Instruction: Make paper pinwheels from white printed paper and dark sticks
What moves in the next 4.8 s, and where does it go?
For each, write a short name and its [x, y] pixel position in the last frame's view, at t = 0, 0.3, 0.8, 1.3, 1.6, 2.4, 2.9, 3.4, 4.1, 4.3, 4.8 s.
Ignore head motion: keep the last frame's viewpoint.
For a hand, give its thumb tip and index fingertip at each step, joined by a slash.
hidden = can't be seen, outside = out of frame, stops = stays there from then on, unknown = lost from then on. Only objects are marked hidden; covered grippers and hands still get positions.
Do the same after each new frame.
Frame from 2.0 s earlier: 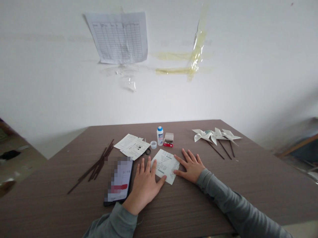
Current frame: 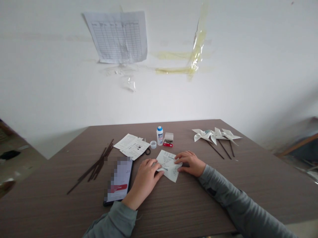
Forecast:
left hand: [159, 170]/[162, 169] [160, 167]/[162, 168] [156, 165]/[159, 167] [156, 165]/[162, 164] [158, 166]/[162, 167] [157, 165]/[162, 164] stops
right hand: [177, 170]/[173, 165] [178, 167]/[174, 166] [177, 160]/[177, 164] stops

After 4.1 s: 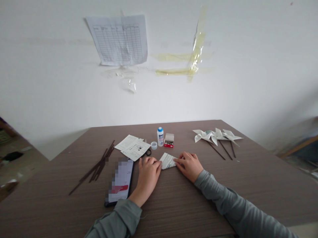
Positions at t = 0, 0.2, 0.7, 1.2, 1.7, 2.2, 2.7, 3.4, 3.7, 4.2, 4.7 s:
left hand: [157, 165]/[162, 165] [157, 165]/[162, 165] [156, 165]/[162, 165] [156, 167]/[163, 163] [162, 165]/[165, 163] [163, 165]/[168, 159] [163, 165]/[167, 159] [163, 166]/[167, 159] [163, 166]/[167, 159] [163, 166]/[167, 159] [166, 167]/[168, 160]
right hand: [177, 162]/[171, 161] [177, 162]/[171, 161] [177, 162]/[171, 161] [177, 162]/[171, 162] [175, 163]/[172, 162] [172, 165]/[173, 162] [176, 165]/[173, 158] [183, 162]/[181, 153] [188, 162]/[183, 153] [185, 162]/[176, 157] [173, 166]/[173, 160]

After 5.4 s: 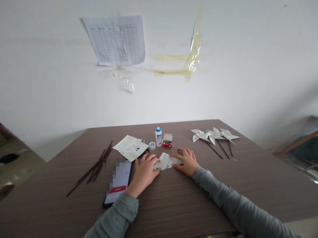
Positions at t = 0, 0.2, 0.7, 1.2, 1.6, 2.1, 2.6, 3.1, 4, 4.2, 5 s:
left hand: [157, 169]/[161, 163] [155, 169]/[159, 163] [146, 170]/[154, 165] [146, 168]/[155, 161] [160, 165]/[163, 160] [162, 167]/[163, 160] [162, 167]/[163, 160] [162, 167]/[163, 160] [163, 167]/[164, 159] [164, 168]/[164, 159] [157, 169]/[159, 159]
right hand: [172, 166]/[168, 157] [172, 165]/[168, 157] [172, 165]/[168, 157] [172, 165]/[169, 157] [171, 166]/[168, 158] [167, 168]/[168, 156] [178, 167]/[175, 151] [187, 164]/[180, 150] [170, 167]/[167, 158] stops

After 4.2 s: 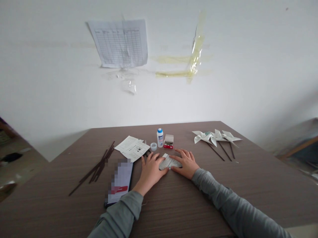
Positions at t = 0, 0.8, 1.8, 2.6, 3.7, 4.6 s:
left hand: [165, 168]/[165, 159] [159, 169]/[160, 160] [148, 168]/[152, 155] [164, 168]/[164, 162] [147, 171]/[150, 163] [155, 169]/[159, 162]
right hand: [171, 169]/[168, 157] [171, 168]/[168, 158] [172, 168]/[168, 158] [169, 169]/[167, 158] [185, 166]/[181, 153] [177, 164]/[173, 158]

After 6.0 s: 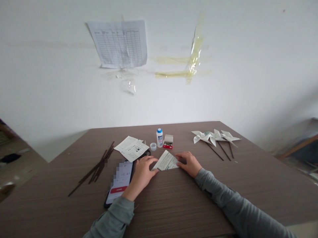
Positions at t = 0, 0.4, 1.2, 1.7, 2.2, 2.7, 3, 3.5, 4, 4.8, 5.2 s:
white printed paper square: [166, 161] [167, 163] [168, 166] [168, 168] [166, 165] [167, 165] [167, 165] [167, 166] [167, 170] stops
left hand: [154, 169]/[158, 162] [154, 170]/[159, 162] [156, 166]/[156, 167] [159, 170]/[165, 164] [166, 174]/[165, 162] [164, 174]/[157, 159] [163, 173]/[156, 159] [156, 170]/[160, 162] [160, 171]/[162, 163] [167, 190]/[168, 167] [165, 182]/[167, 169]
right hand: [178, 164]/[173, 158] [177, 162]/[176, 163] [175, 164]/[174, 167] [176, 169]/[164, 166] [170, 172]/[165, 160] [177, 166]/[175, 155] [179, 165]/[174, 155] [179, 171]/[169, 166] [175, 173]/[167, 170] [175, 179]/[168, 171] [178, 182]/[169, 171]

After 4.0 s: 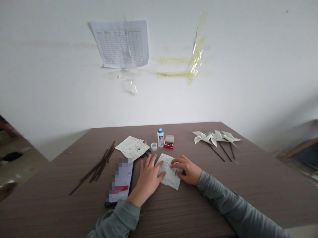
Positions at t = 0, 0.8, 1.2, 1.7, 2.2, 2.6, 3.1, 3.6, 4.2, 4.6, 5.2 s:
white printed paper square: [168, 171] [169, 171] [169, 170] [169, 165] [168, 163] stops
left hand: [161, 171]/[163, 163] [168, 190]/[169, 167] [166, 182]/[168, 169] [164, 172]/[166, 171] [159, 167]/[163, 165] [157, 167]/[162, 163] [158, 165]/[164, 164] stops
right hand: [176, 174]/[168, 170] [176, 179]/[169, 172] [179, 182]/[170, 171] [176, 173]/[175, 173] [176, 166]/[174, 164] [178, 165]/[175, 165] [177, 166]/[175, 167] [176, 163]/[173, 166] stops

